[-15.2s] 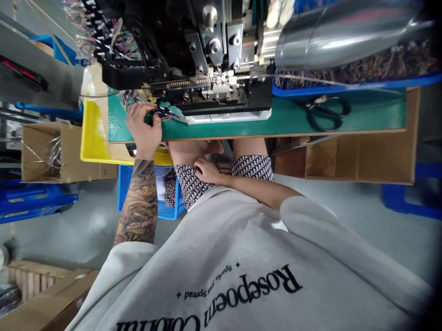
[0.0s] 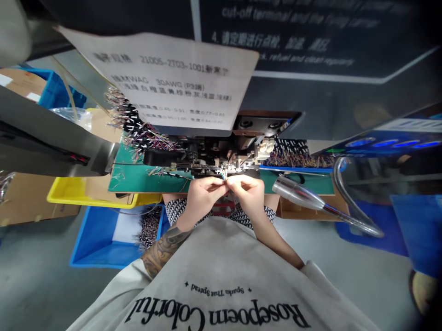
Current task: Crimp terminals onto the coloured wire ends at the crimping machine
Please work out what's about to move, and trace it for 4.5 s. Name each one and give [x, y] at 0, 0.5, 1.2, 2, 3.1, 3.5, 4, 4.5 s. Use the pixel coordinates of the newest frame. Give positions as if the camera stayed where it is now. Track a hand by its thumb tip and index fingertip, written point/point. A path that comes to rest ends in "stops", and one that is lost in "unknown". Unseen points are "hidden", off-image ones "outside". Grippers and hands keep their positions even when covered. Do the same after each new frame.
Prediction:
right hand: [228, 180]/[225, 181] [229, 177]/[225, 181] [229, 170]/[228, 185] [228, 177]/[225, 183] [230, 172]/[225, 181] [228, 178]/[224, 179] [230, 171]/[230, 184] [230, 176]/[226, 182]

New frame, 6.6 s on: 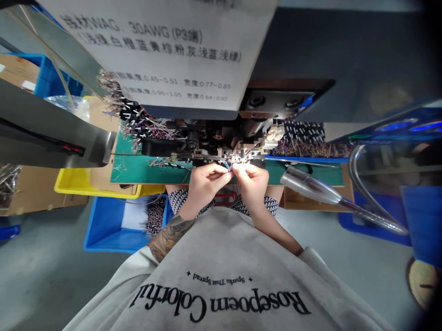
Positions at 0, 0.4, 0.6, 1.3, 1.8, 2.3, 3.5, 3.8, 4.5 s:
multicoloured wire bundle: [230, 174] [229, 172] [228, 171] [229, 171] [231, 172] [230, 171] [232, 172] [232, 172] [232, 187]
left hand: [233, 176]/[229, 176] [230, 171]/[227, 174] [232, 173]/[229, 175] [232, 172]/[230, 173] [232, 172]/[229, 174] [231, 172]/[228, 174] [233, 176]/[231, 176] [234, 176]/[229, 175] [237, 186]/[234, 182]

